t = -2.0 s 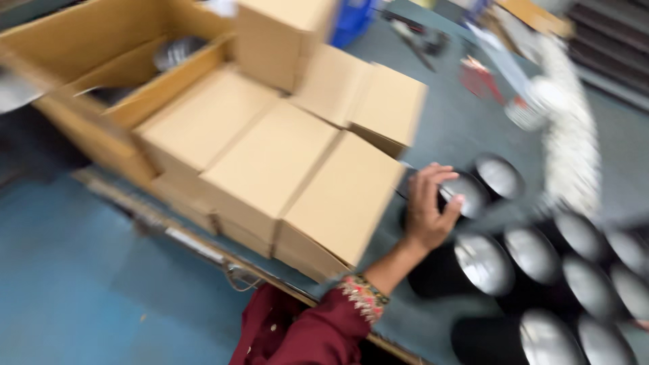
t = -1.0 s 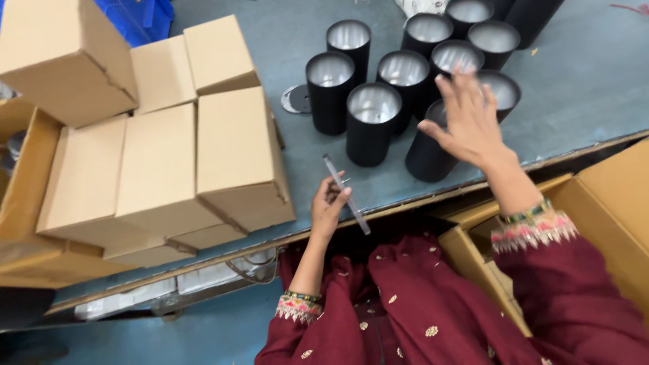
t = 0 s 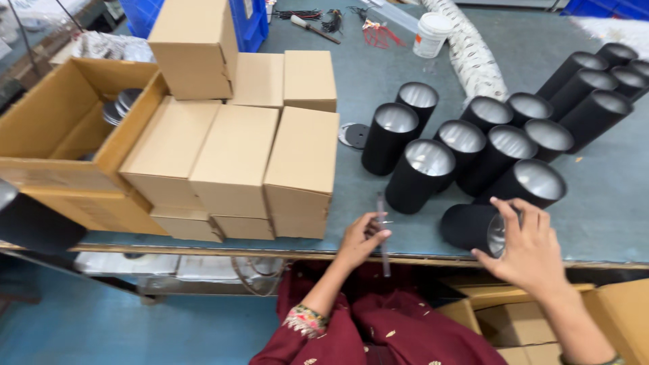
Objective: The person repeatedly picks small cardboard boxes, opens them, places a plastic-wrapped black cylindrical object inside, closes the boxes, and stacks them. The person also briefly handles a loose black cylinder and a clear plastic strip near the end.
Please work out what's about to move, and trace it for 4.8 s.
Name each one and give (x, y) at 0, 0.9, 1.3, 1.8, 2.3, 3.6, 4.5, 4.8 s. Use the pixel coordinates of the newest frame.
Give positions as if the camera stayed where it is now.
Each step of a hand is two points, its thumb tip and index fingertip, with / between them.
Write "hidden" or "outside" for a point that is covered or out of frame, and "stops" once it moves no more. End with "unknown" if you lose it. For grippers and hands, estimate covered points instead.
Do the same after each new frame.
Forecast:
clear plastic strip tool with pins: (383, 233) (378, 222) (409, 220) (416, 254) (415, 263) (393, 258) (386, 246) (366, 224)
black metal cylinder: (479, 229) (485, 245) (461, 248) (463, 263) (461, 263) (451, 252) (445, 236) (442, 221)
black round end cap with holes: hidden (435, 228) (424, 237) (425, 259) (422, 258) (399, 241) (392, 226) (385, 217)
left hand: (388, 233)/(384, 215) (381, 224)/(376, 207) (410, 235)/(407, 212) (411, 268)/(427, 263) (401, 278)/(425, 278) (387, 221)/(388, 213) (377, 227)/(385, 218) (371, 229)/(368, 209)
right hand: (475, 252)/(497, 199) (522, 260)/(514, 229) (509, 258)/(477, 228) (506, 271)/(471, 239) (501, 272)/(468, 241) (489, 263)/(468, 231) (483, 253)/(472, 218) (472, 241)/(474, 205)

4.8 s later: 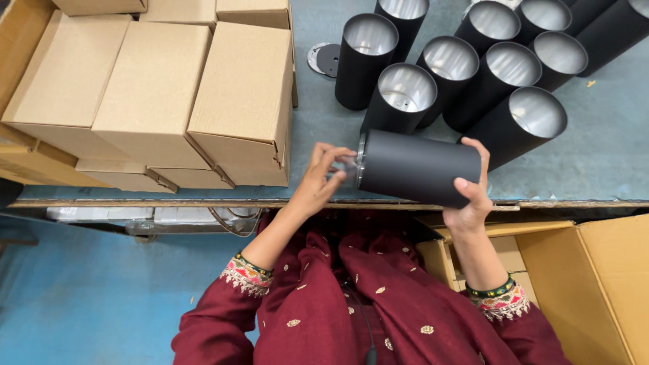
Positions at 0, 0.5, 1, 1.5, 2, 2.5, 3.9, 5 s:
clear plastic strip tool with pins: (343, 166) (353, 124) (341, 138) (338, 154) (343, 167) (389, 177) (397, 193) (353, 171)
black metal cylinder: (420, 169) (473, 175) (625, 179) outside stops
black metal cylinder: (515, 127) (515, 127) (515, 127) (515, 127) (510, 155) (461, 203) (440, 205) (424, 177)
black round end cap with holes: (360, 161) (347, 146) (338, 137) (333, 145) stops
black round end cap with holes: hidden hidden hidden hidden hidden (417, 193) (401, 202) (362, 170)
left hand: (349, 171)/(345, 150) (344, 141)/(338, 123) (332, 155)/(331, 135) (336, 168)/(331, 152) (340, 179)/(344, 168) (391, 190)/(389, 167) (375, 204)/(395, 178) (358, 177)/(355, 160)
right hand: (458, 184)/(467, 141) (464, 204)/(502, 157) (581, 180)/(640, 146) (584, 86)/outside (494, 171)/(550, 124) (518, 217)/(493, 177) (485, 210)/(456, 176) (459, 194)/(458, 149)

